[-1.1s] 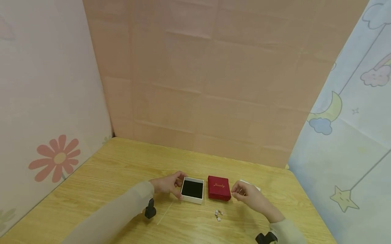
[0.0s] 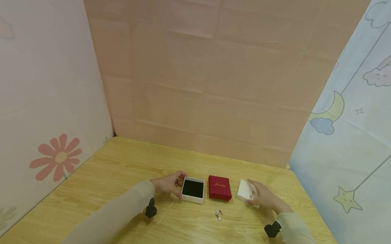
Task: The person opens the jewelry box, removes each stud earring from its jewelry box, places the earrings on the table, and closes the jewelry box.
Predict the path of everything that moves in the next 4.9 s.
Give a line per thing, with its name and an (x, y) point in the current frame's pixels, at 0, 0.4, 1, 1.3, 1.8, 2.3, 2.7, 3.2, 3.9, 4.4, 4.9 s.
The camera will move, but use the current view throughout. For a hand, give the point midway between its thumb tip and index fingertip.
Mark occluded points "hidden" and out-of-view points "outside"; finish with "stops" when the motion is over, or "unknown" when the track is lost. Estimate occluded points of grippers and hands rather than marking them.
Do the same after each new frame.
white jewelry box lid: (247, 192) (246, 193) (234, 182) (216, 180) (194, 182) (194, 183) (195, 182) (194, 182) (191, 185) stops
right hand: (251, 194) (251, 195) (238, 183) (218, 182) (197, 184) (196, 185) (197, 184) (196, 183) (193, 187) stops

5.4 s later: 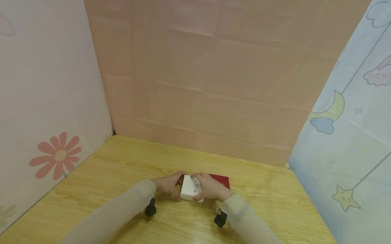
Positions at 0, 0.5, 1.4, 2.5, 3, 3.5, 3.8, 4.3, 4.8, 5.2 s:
red jewelry box lid with gold lettering: (222, 180) (222, 180) (222, 180) (218, 183) (219, 184) (221, 181) (219, 180) (215, 181) (214, 180) (219, 177)
left hand: (187, 191) (187, 191) (188, 187) (216, 185) (218, 190) (219, 186) (219, 184) stops
right hand: (193, 190) (193, 190) (224, 181) (232, 182) (232, 181) (234, 181) (232, 179) (224, 183) (222, 183) (225, 182)

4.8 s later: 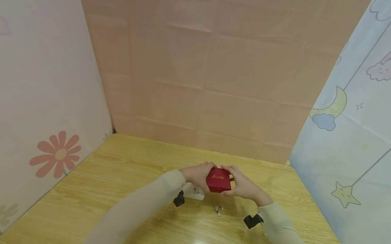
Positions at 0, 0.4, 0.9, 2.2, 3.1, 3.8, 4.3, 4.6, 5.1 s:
red jewelry box lid with gold lettering: (218, 178) (221, 176) (223, 172) (221, 173) (222, 172) (235, 164) (244, 166) (243, 173) (239, 179)
red jewelry box base with black insert: (218, 189) (219, 187) (222, 184) (219, 185) (219, 184) (218, 177) stops
right hand: (224, 181) (227, 180) (229, 176) (226, 178) (227, 176) (240, 168) (251, 169) (249, 177) (245, 183)

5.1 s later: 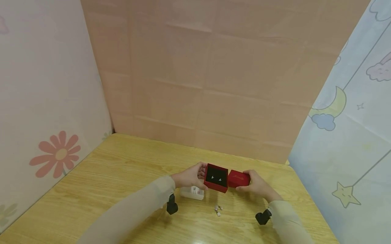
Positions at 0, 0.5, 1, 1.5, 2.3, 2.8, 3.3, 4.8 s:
red jewelry box lid with gold lettering: (239, 179) (238, 182) (237, 185) (237, 185) stops
right hand: (244, 183) (244, 185) (243, 189) (243, 189) (245, 179) (236, 170) (225, 177) (223, 186)

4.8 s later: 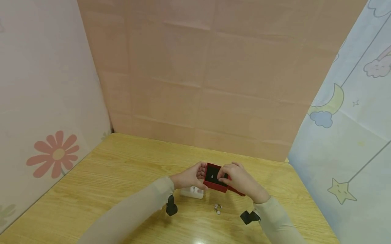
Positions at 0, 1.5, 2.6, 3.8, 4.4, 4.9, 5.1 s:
small stud earring: (219, 179) (220, 178) (238, 174) (227, 196) (227, 196) hidden hidden
right hand: (222, 184) (223, 181) (242, 177) (232, 199) (231, 200) (232, 198) (235, 191)

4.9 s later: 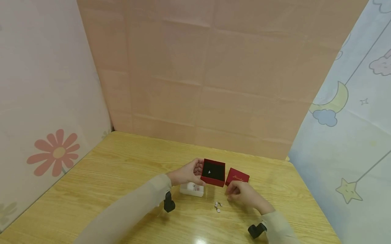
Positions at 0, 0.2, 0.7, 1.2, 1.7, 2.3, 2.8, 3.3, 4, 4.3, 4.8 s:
right hand: (232, 197) (234, 190) (238, 173) (220, 171) (214, 175) (214, 178) stops

